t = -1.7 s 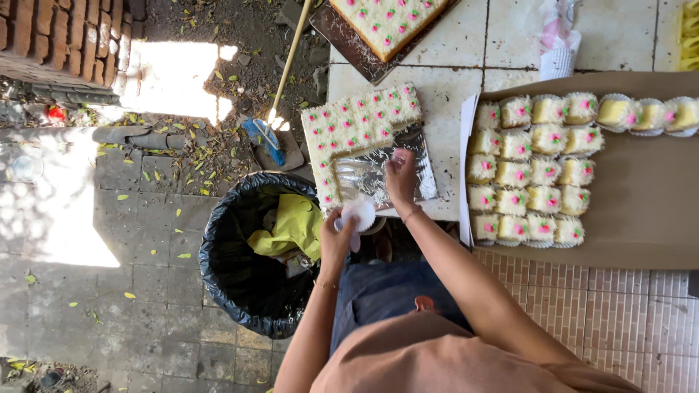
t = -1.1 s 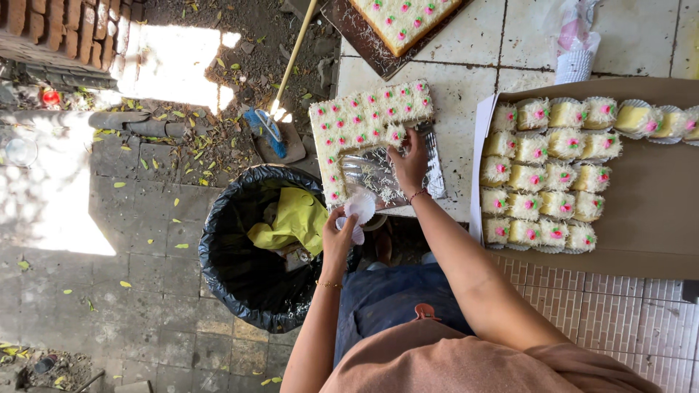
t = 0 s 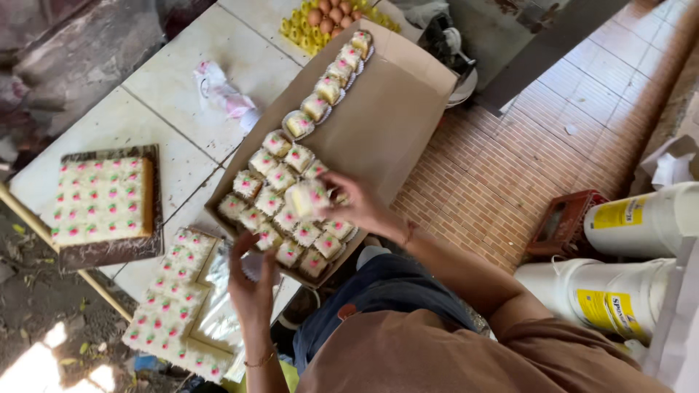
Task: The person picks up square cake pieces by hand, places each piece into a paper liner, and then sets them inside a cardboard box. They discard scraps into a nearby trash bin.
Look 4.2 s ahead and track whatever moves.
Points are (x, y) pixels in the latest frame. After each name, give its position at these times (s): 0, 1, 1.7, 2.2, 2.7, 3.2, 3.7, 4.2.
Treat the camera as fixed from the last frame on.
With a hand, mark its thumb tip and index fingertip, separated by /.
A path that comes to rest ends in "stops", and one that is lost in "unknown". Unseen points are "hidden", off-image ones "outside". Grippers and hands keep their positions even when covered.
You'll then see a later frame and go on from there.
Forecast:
square cake piece with pink flower: (307, 199) (309, 139) stops
square cake piece with pink flower: (190, 297) (190, 297) (190, 297) (190, 297) (195, 301) (202, 317) (330, 124) (319, 120)
stack of white paper liners: (256, 267) (238, 286) (211, 337) outside outside (207, 354) (243, 303) (250, 293)
left hand: (273, 251)/(251, 235) (236, 275)/(232, 267) (222, 342)/(205, 317) outside outside (207, 339)/(197, 331) (240, 291)/(242, 286) (248, 279)/(249, 273)
right hand: (320, 217)/(314, 183) (319, 151)/(325, 126) (226, 340)/(213, 335) (200, 312)/(192, 296) (197, 313)/(194, 298) (210, 334)/(197, 306) (340, 140)/(335, 115) (331, 135)/(336, 101)

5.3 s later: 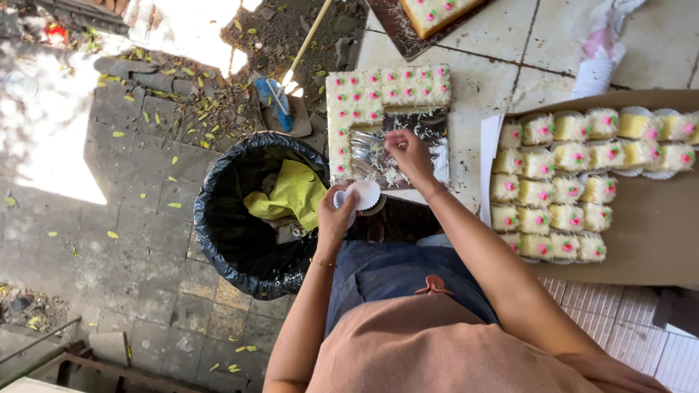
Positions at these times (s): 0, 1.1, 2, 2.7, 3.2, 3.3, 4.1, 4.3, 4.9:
square cake piece with pink flower: (374, 114) (435, 155) outside outside stops
square cake piece with pink flower: (357, 114) (357, 114) (357, 114) (357, 114) (357, 114) (357, 114) (359, 112) (369, 124) (543, 173)
stack of white paper liners: (359, 196) (403, 174) (496, 175) (473, 170) (379, 184) (360, 189) (331, 209) (333, 185) (495, 179)
left hand: (358, 196)/(353, 193) (422, 170)/(415, 151) (517, 180)/(507, 153) (491, 170)/(489, 150) (383, 182)/(377, 175) (359, 190)/(353, 189) (328, 211)/(324, 207) (332, 188)/(330, 183) (524, 185)/(517, 155)
right hand: (383, 147)/(385, 138) (431, 174)/(451, 146) outside (609, 180)/(626, 162) (402, 176)/(405, 167) (382, 161)/(382, 154) (353, 125)/(367, 112) (366, 137)/(380, 122) (535, 197)/(563, 173)

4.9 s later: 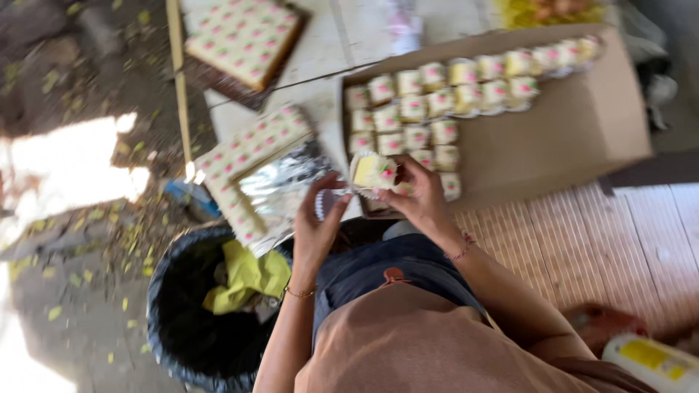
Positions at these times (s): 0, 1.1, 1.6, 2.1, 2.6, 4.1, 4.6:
square cake piece with pink flower: (375, 171) (542, 82) stops
square cake piece with pink flower: (299, 128) (299, 128) (299, 128) (299, 128) (297, 137) (568, 79) (566, 77)
stack of white paper liners: (330, 203) (330, 194) (293, 221) (257, 266) (249, 269) (354, 181) (326, 185)
left hand: (351, 197)/(337, 173) (336, 180)/(332, 182) (294, 226)/(293, 200) (262, 265)/(257, 263) (252, 275)/(249, 271) (372, 176)/(358, 152) (336, 174)/(332, 173)
right hand: (377, 195)/(384, 165) (539, 112)/(562, 94) (310, 229)/(301, 211) (280, 160)/(289, 144) (288, 152)/(299, 134) (567, 90)/(581, 65) (556, 99)/(580, 78)

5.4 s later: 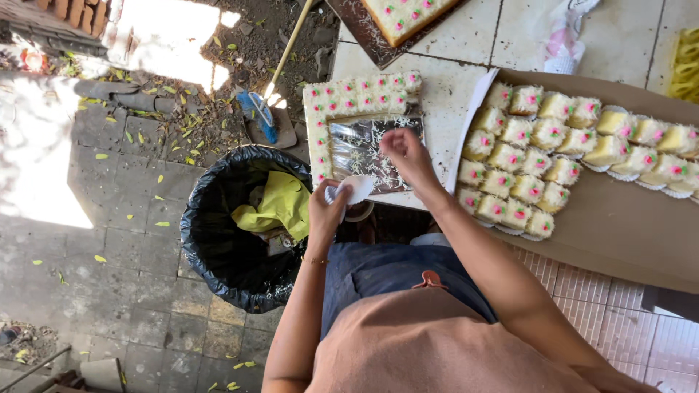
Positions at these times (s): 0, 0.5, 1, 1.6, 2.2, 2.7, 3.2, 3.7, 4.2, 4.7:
square cake piece with pink flower: (398, 102) (397, 113) (378, 153) (693, 201) outside outside stops
square cake piece with pink flower: (322, 177) (322, 177) (322, 177) (322, 177) (322, 177) (322, 177) (322, 177) (322, 177) (344, 179) (430, 177)
stack of white paper liners: (352, 190) (321, 214) (342, 182) (471, 179) (474, 185) (459, 179) (434, 190) (316, 229) (315, 215) (406, 197)
left hand: (351, 189)/(346, 189) (321, 219)/(314, 212) (356, 182)/(351, 167) (491, 185)/(481, 158) (494, 192)/(485, 162) (472, 171)/(462, 167) (437, 196)/(445, 165) (317, 227)/(312, 230) (315, 222)/(310, 215) (418, 197)/(422, 172)
right hand: (379, 147)/(383, 139) (385, 125)/(405, 108) (365, 167)/(385, 148) (670, 210)/outside outside outside (476, 196)/(479, 183) (334, 201)/(352, 186) (335, 193)/(351, 173) (425, 196)/(453, 171)

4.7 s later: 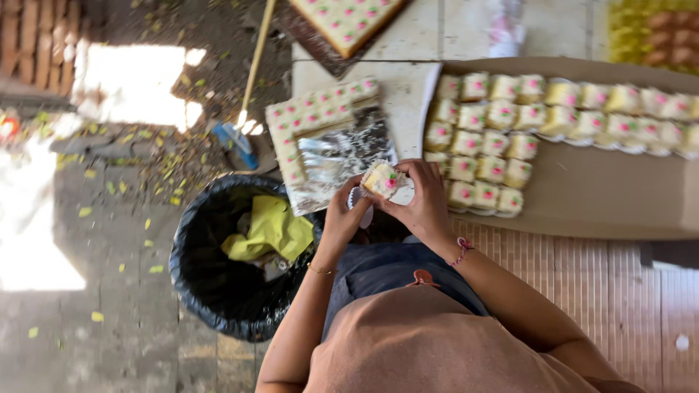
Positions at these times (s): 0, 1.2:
square cake piece with pink flower: (382, 179) (549, 148)
stack of white paper liners: (359, 203) (418, 170)
left hand: (370, 200)/(371, 176) (421, 164)/(426, 161)
right hand: (373, 198)/(394, 170) (548, 159)/(573, 149)

